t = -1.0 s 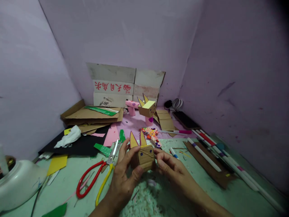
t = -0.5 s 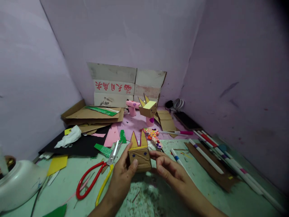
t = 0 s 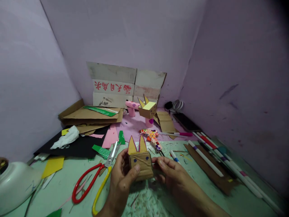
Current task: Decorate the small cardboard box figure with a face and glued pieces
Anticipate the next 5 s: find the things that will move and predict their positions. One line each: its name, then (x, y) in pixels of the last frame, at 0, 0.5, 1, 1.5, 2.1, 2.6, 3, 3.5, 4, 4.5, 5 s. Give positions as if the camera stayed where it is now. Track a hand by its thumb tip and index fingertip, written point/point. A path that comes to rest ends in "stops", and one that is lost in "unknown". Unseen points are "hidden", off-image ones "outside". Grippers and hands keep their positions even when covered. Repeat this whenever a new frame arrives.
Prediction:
cardboard box head with red-edged ears and blue eyes: (140, 164) (147, 171) (147, 172) (147, 173) (148, 173) (147, 173) (148, 173) (148, 174) (145, 171) (140, 169) (142, 175)
left hand: (139, 162)/(131, 149) (146, 170)/(133, 154) (147, 170)/(135, 155) (147, 172)/(136, 155) (147, 171)/(137, 155) (146, 171)/(138, 156) (146, 172)/(138, 156) (146, 172)/(138, 157) (142, 169)/(134, 155) (137, 167)/(129, 153) (139, 171)/(134, 157)
right hand: (157, 159)/(153, 163) (158, 159)/(157, 167) (156, 162)/(159, 170) (154, 165)/(160, 165) (156, 164)/(160, 165) (153, 164)/(160, 168) (154, 164)/(160, 168) (154, 165)/(161, 169) (166, 149)/(170, 158) (159, 142)/(160, 149) (162, 171)/(150, 167)

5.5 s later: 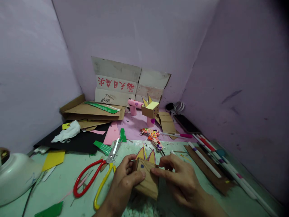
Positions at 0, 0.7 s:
cardboard box head with red-edged ears and blue eyes: (146, 175) (144, 169)
left hand: (144, 169)/(140, 158) (141, 165)/(135, 153)
right hand: (168, 178)/(151, 172) (168, 167)/(161, 155)

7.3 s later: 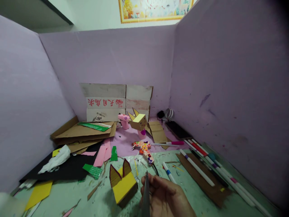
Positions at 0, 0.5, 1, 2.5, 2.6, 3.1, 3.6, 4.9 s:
cardboard box head with red-edged ears and blue eyes: (124, 187) (124, 187) (124, 187) (118, 181) (117, 180) (114, 178) (112, 175) (109, 170)
scissors with red and yellow handles: hidden hidden (83, 196) (75, 200) stops
colorful patterned hot glue gun: (143, 148) (143, 148) (143, 148) (143, 148) (143, 148) (143, 148) (143, 148) (154, 151)
right hand: (153, 177)/(147, 177) (156, 175)/(148, 175) (149, 180)/(146, 174) (161, 158)/(167, 145) (165, 154)/(171, 141) (189, 156)/(203, 140) (149, 152)/(155, 136) (154, 164)/(166, 141)

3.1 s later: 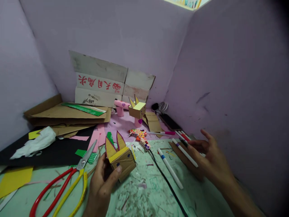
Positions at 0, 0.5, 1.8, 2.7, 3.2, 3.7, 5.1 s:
cardboard box head with red-edged ears and blue eyes: (122, 162) (118, 159) (114, 154) (114, 155) (114, 155) (115, 156) (115, 158)
colorful patterned hot glue gun: (139, 135) (139, 135) (156, 138) (151, 143) (156, 142) (151, 146) (151, 152)
left hand: (120, 162)/(114, 149) (118, 160)/(109, 148) (113, 154)/(107, 144) (114, 153)/(107, 143) (115, 155)/(108, 144) (116, 155)/(109, 144) (119, 157)/(109, 145)
right hand: (188, 143)/(199, 130) (148, 139)/(154, 124) (156, 149)/(168, 129) (157, 157)/(157, 133) (155, 165)/(157, 154) (153, 170)/(163, 170) (152, 169)/(143, 170)

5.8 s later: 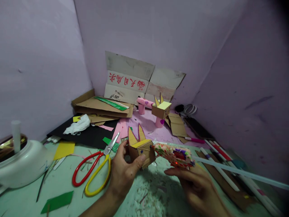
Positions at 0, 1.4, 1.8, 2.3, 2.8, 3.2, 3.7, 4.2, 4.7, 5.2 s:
cardboard box head with red-edged ears and blue eyes: (141, 151) (140, 151) (149, 158) (153, 164) (154, 165) (154, 165) (152, 162) (152, 161) (155, 164) (157, 165)
colorful patterned hot glue gun: (176, 157) (158, 141) (162, 144) stops
left hand: (144, 153)/(133, 139) (139, 149)/(128, 138) (147, 155)/(133, 143) (148, 157)/(137, 146) (150, 158)/(137, 147) (150, 160)/(136, 146) (149, 157)/(136, 145) (149, 161)/(141, 144) (153, 164)/(143, 148) (155, 167)/(143, 148)
right hand: (180, 178)/(164, 174) (163, 152)/(164, 147) (180, 158)/(172, 146) (184, 167)/(167, 157) (183, 167)/(163, 159) (182, 166)/(161, 160) (180, 171)/(168, 159) (165, 164)/(164, 151) (167, 170)/(169, 162) (166, 167)/(170, 162)

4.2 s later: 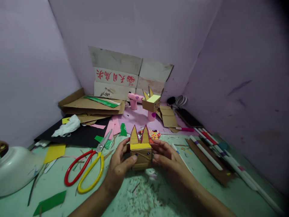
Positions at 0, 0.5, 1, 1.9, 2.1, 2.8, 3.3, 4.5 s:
cardboard box head with red-edged ears and blue eyes: (141, 153) (144, 155) (145, 156) (144, 156) (144, 155) (141, 152) (131, 140) (143, 154)
left hand: (137, 153)/(132, 139) (141, 156)/(133, 142) (143, 159)/(133, 142) (140, 158)/(131, 141) (140, 157)/(132, 141) (137, 152)/(129, 138) (131, 144)/(121, 129) (140, 154)/(132, 142)
right hand: (153, 155)/(154, 143) (155, 159)/(157, 152) (153, 157)/(157, 152) (154, 161)/(158, 153) (153, 160)/(158, 151) (154, 158)/(156, 147) (152, 161)/(154, 147) (151, 154)/(154, 153)

